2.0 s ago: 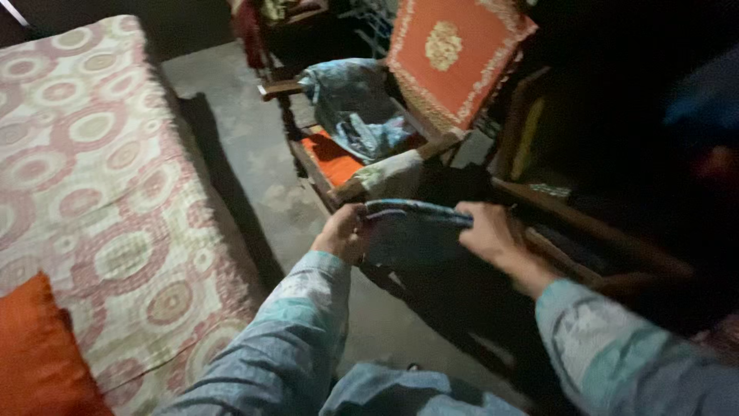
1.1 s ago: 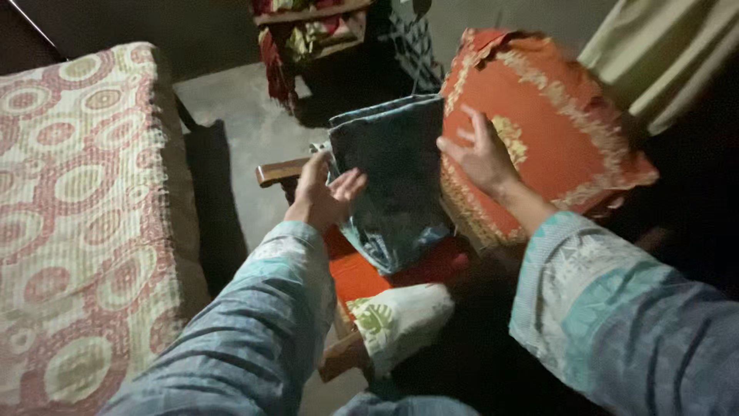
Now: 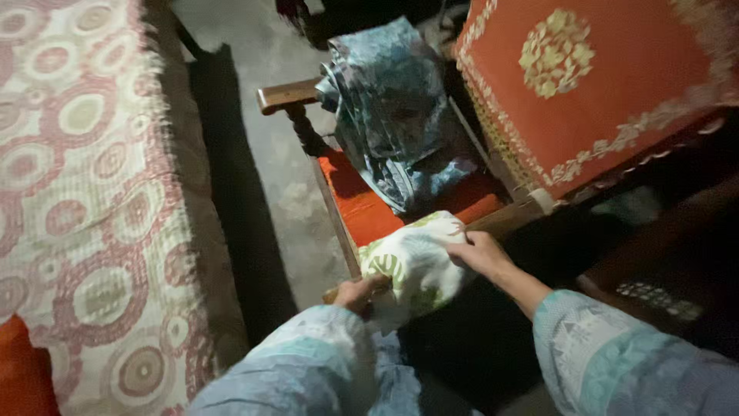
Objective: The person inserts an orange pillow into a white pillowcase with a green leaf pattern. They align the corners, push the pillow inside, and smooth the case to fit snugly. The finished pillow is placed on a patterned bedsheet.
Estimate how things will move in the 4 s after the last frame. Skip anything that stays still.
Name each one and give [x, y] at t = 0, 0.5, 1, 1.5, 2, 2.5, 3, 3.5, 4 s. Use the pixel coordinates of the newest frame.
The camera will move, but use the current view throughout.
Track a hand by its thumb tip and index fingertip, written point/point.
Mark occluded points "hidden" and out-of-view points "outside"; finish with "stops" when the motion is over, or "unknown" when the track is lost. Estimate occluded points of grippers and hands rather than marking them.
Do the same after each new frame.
white pillowcase with green leaf pattern: [416, 266] outside outside outside outside outside outside outside outside
orange striped pillow: [21, 372] [21, 372] [21, 372] [21, 372] [21, 372] [21, 372] [21, 372] outside outside
left hand: [374, 305]/[385, 282] [293, 372]/[306, 358] outside outside outside outside outside outside outside
right hand: [448, 249]/[452, 256] [390, 367]/[376, 336] outside outside outside outside [85, 413]/[103, 407] outside/[51, 404] outside

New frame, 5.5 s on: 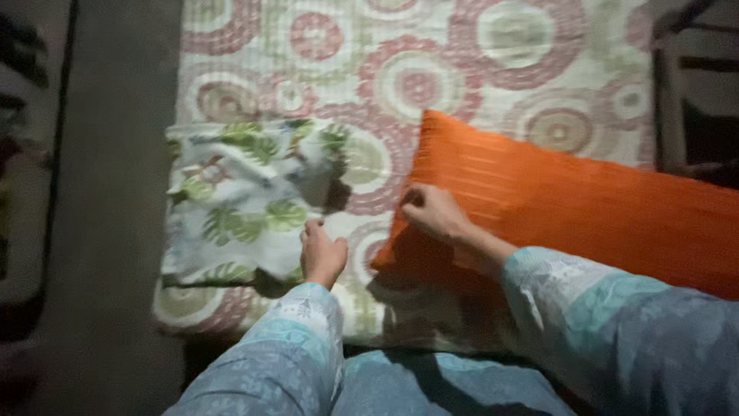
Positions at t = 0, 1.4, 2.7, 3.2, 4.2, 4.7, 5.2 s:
white pillowcase with green leaf pattern: [248, 199] [242, 210] [278, 185] [305, 184] [328, 185] [318, 181] [300, 185]
orange striped pillow: [566, 220] [569, 230] [569, 230] [569, 230] [588, 244] [587, 249] [579, 234]
left hand: [338, 239]/[317, 221] [302, 238]/[305, 244] [362, 199]/[357, 203] [333, 198]/[332, 194] [356, 205]/[341, 207] [356, 223]/[366, 229] [331, 239]/[314, 223]
right hand: [405, 208]/[403, 200] [329, 170]/[324, 187] [352, 247]/[360, 212] [385, 217]/[387, 218] [425, 285]/[419, 237] [419, 250]/[410, 239] [442, 193]/[445, 186]

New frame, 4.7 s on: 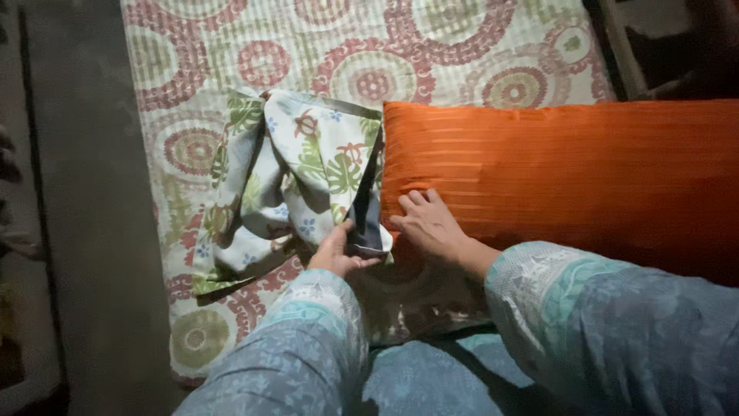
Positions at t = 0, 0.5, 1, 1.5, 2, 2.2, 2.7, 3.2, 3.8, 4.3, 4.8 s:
white pillowcase with green leaf pattern: [291, 187] [274, 194] [276, 194] [282, 187] [279, 193] [278, 196] [279, 202] [275, 203] [272, 201] [289, 185] [290, 183]
orange striped pillow: [560, 185] [545, 173] [544, 169] [549, 172] [546, 186] [545, 191] [547, 193] [543, 197] [544, 192] [542, 190] [552, 194]
left hand: [347, 218]/[359, 222] [328, 240]/[310, 228] [348, 245]/[332, 239] [366, 232]/[344, 222] [348, 232]/[341, 232] [353, 235]/[340, 221] [368, 226]/[355, 209] [351, 199]/[338, 200] [354, 154]/[345, 151] [407, 164]/[401, 152] [394, 156]/[382, 139]
right hand: [406, 227]/[395, 219] [410, 168]/[413, 161] [404, 159]/[411, 150] [404, 174]/[410, 164] [394, 229]/[396, 216] [397, 221]/[397, 212] [403, 177]/[406, 153] [398, 184]/[419, 155] [402, 191]/[396, 179] [428, 191]/[424, 162] [437, 188]/[458, 157]

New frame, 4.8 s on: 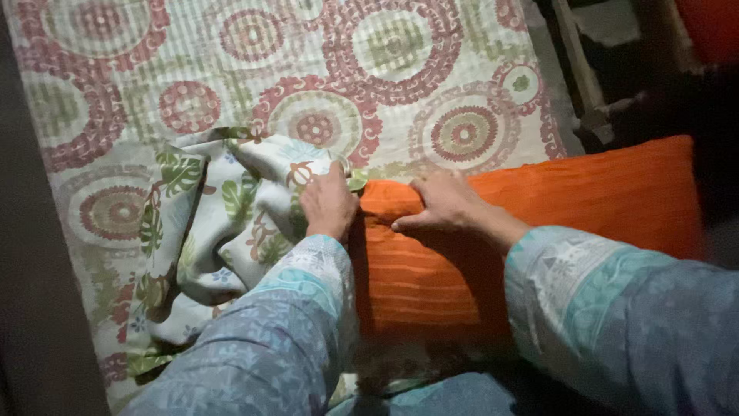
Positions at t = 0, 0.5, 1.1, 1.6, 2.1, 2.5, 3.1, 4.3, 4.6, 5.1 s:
white pillowcase with green leaf pattern: [237, 231] [228, 211] [244, 232] [246, 231] [222, 238] [206, 252] [184, 284] [255, 238] [256, 232] [267, 237]
orange striped pillow: [514, 237] [510, 230] [513, 230] [515, 254] [492, 281] [485, 337] [484, 311] [487, 245] [482, 237] [483, 227]
left hand: [352, 193]/[338, 175] [372, 180]/[367, 178] [365, 202]/[368, 180] [322, 288]/[309, 277] [294, 264]/[267, 278] [283, 235]/[277, 242] [267, 231]/[247, 214] [386, 249]/[377, 244] [386, 256]/[377, 260] [393, 172]/[368, 172]
right hand: [398, 230]/[419, 192] [397, 249]/[394, 221] [400, 211]/[407, 189] [386, 292]/[359, 255] [387, 216]/[383, 210] [372, 256]/[362, 219] [360, 214]/[345, 180] [422, 265]/[393, 249] [430, 247]/[437, 172] [421, 188]/[435, 172]

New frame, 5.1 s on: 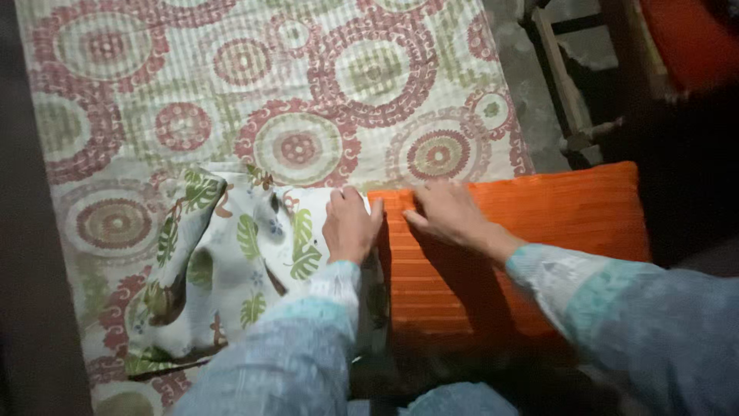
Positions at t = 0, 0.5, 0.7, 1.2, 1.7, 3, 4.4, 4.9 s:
white pillowcase with green leaf pattern: [248, 268] [228, 261] [231, 258] [264, 254] [269, 262] [294, 262] [323, 256] [319, 252]
orange striped pillow: [468, 263] [468, 255] [476, 257] [481, 241] [486, 217] [499, 248] stops
left hand: [379, 200]/[354, 199] [366, 210]/[345, 214] [356, 216]/[351, 215] [383, 187]/[377, 199] [392, 226]/[385, 222] [393, 262]/[386, 261] [373, 264]/[362, 254] [387, 277]/[378, 270]
right hand: [407, 216]/[421, 199] [385, 235]/[401, 228] [389, 239]/[399, 236] [399, 212]/[406, 192] [367, 209]/[389, 213] [406, 198]/[410, 209] [412, 202]/[422, 203] [395, 206]/[410, 201]

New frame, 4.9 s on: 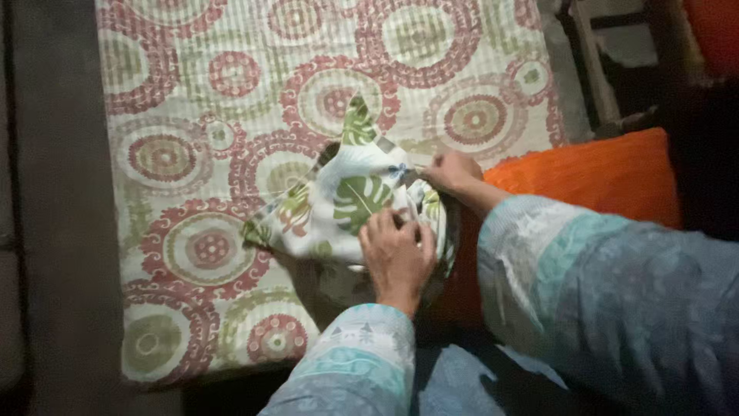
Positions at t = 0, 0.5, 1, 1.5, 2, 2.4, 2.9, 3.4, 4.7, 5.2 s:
white pillowcase with green leaf pattern: [349, 208] [359, 213] [364, 222] [363, 180] [354, 159] [353, 149] [357, 148] [363, 164] [379, 170] [381, 181]
orange striped pillow: [537, 191] [537, 191] [537, 191] [537, 191] [523, 199] [524, 197] [508, 194] [525, 194] [534, 206] [534, 206]
left hand: [420, 224]/[410, 219] [426, 244]/[419, 240] [415, 247]/[406, 238] [347, 246]/[330, 227] [308, 214]/[314, 221] [326, 183]/[327, 190] [388, 184]/[391, 208] [446, 216]/[440, 220] [401, 228]/[378, 201] [456, 225]/[452, 222]
right hand: [422, 174]/[436, 172] [410, 169]/[411, 175] [431, 166]/[437, 172] [418, 279]/[383, 255] [446, 194]/[427, 164] [414, 208]/[378, 187] [438, 172]/[435, 158] [411, 177]/[443, 167] [461, 192]/[459, 194] [444, 180]/[437, 193]

